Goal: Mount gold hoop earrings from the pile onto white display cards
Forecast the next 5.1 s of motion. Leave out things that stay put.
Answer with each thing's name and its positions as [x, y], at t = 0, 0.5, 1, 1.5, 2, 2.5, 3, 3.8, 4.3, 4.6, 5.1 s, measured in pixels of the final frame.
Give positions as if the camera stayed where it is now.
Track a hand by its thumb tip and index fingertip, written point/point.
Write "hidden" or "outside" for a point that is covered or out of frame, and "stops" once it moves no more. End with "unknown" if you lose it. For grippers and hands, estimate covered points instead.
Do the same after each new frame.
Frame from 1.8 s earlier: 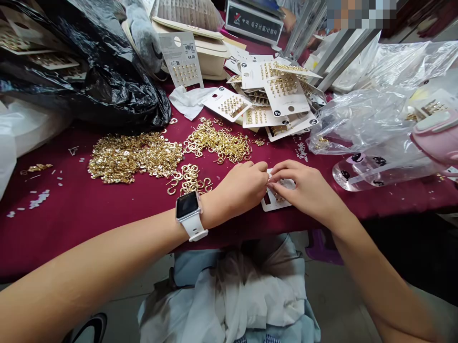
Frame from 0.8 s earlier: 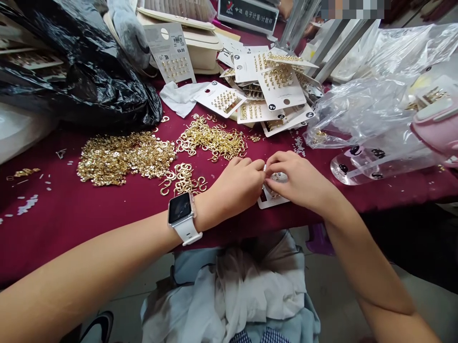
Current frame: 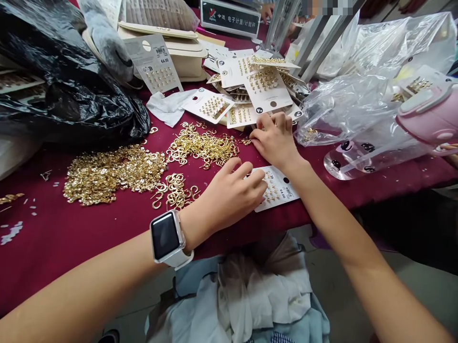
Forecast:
left hand: [264, 190]/[254, 189] [258, 189]/[249, 192] [258, 189]/[251, 191] [255, 187]/[251, 189] [254, 187]/[250, 190] [251, 186]/[251, 192] stops
right hand: [252, 136]/[250, 142] [283, 168]/[279, 170] [297, 178]/[291, 175] [270, 183]/[267, 183] [260, 186]/[260, 187] [259, 186]/[259, 185] [258, 186]/[258, 187] [258, 187]/[260, 190] [259, 187]/[262, 193] [259, 187]/[263, 192] [259, 187]/[260, 189]

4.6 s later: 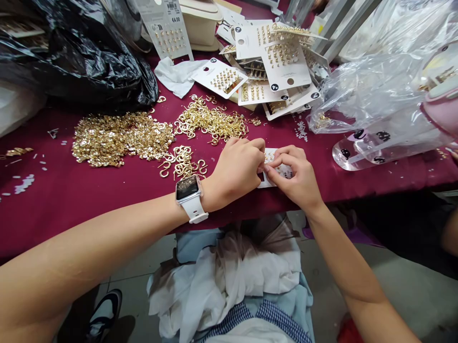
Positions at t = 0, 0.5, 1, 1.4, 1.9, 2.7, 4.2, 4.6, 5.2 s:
white earring display card: [273, 168] [275, 168] [277, 169] [281, 175] [281, 176] [280, 174] hidden hidden [205, 71]
left hand: [255, 166]/[256, 174] [253, 166]/[256, 175] [250, 169]/[256, 174] [249, 169]/[257, 175] [249, 168]/[257, 173] [249, 168]/[257, 173] [255, 101]/[252, 78] unknown

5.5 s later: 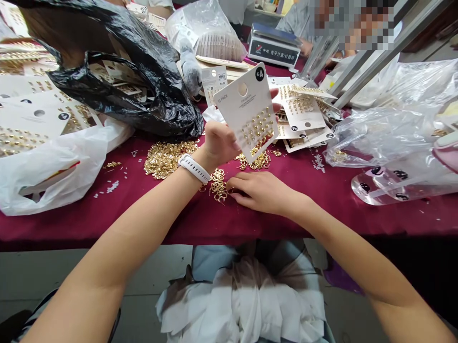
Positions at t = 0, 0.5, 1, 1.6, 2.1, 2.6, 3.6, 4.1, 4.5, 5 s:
white earring display card: [248, 113] [245, 115] [251, 120] [258, 126] [257, 130] [256, 126] [256, 123] [252, 121] [253, 120] [249, 114]
gold hoop earring: hidden [228, 188] [279, 147] [271, 159] [270, 163] [273, 147] [278, 139] [277, 141] [273, 146] hidden
left hand: [229, 136]/[253, 113] [233, 129]/[265, 99] unknown
right hand: [233, 193]/[231, 191] [230, 191]/[228, 192] [292, 145]/[280, 146] [288, 163]/[278, 167] [287, 168]/[279, 173] [276, 144]/[272, 150] [281, 136]/[276, 138] [280, 141]/[278, 145] [275, 147]/[274, 153] [298, 141]/[290, 142]

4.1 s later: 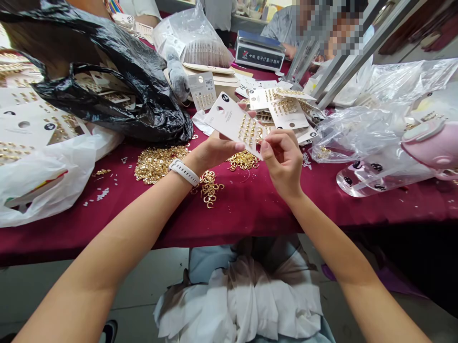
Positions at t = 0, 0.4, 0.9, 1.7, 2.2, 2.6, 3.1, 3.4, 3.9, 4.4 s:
white earring display card: [236, 125] [236, 124] [233, 119] [233, 118] [231, 116] [236, 122] [238, 123] [239, 123] [242, 122] [238, 116]
gold hoop earring: hidden hidden hidden [222, 190] [259, 150] [255, 146] [254, 146] [254, 147] [254, 149] [255, 138]
left hand: [247, 134]/[251, 98] [250, 149]/[253, 99] [245, 140]/[246, 93] [244, 133]/[243, 97] [246, 131]/[240, 88] [249, 140]/[247, 98] [247, 146]/[247, 95] [253, 145]/[252, 101] [258, 146]/[255, 112] [256, 139]/[250, 99]
right hand: [262, 142]/[261, 146] [259, 148]/[258, 154] [278, 142]/[271, 143] [224, 191]/[223, 190] [260, 148]/[263, 147] [258, 147]/[257, 147] [257, 148]/[253, 152] [258, 148]/[253, 152] [257, 150]/[252, 151] [253, 150]/[252, 134]

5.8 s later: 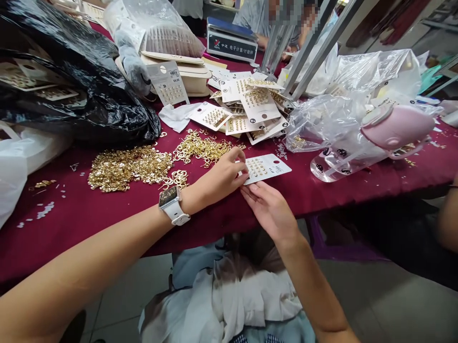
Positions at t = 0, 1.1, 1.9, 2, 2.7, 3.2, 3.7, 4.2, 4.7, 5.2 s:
white earring display card: [265, 168] [255, 171] [256, 173] [256, 174] [256, 174] [256, 174] [257, 173] [255, 173] stops
left hand: [248, 173]/[247, 178] [241, 174]/[238, 179] [240, 177]/[239, 181] [240, 177]/[239, 181] [241, 176]/[238, 182] [241, 176]/[239, 182] [241, 177]/[238, 182] [243, 177]/[239, 184] stops
right hand: [250, 184]/[249, 180] [248, 148]/[245, 148] [248, 150]/[246, 149] [248, 150]/[245, 148] [247, 150]/[244, 151] [251, 154]/[249, 156] [249, 151]/[247, 153] [250, 175]/[250, 176] [247, 176]/[247, 178] [247, 177]/[247, 180]

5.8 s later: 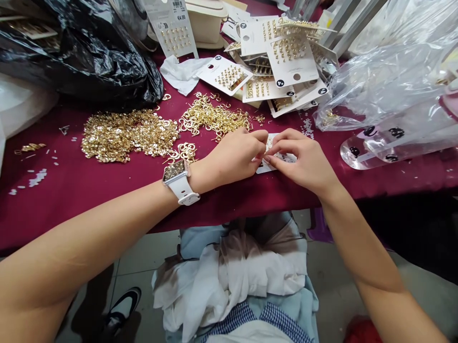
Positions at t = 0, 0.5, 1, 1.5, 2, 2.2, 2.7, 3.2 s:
left hand: [258, 157]/[255, 165] [257, 158]/[255, 166] [256, 157]/[256, 165] [257, 158]/[256, 163] [261, 158]/[255, 161] [265, 164]/[259, 159] [262, 159]/[255, 163] [262, 161]/[260, 165]
right hand: [266, 157]/[265, 160] [267, 158]/[264, 162] [270, 157]/[265, 161] [265, 156]/[263, 162] [277, 123]/[272, 127] [268, 124]/[260, 125] [276, 134]/[271, 137] [270, 157]/[265, 160]

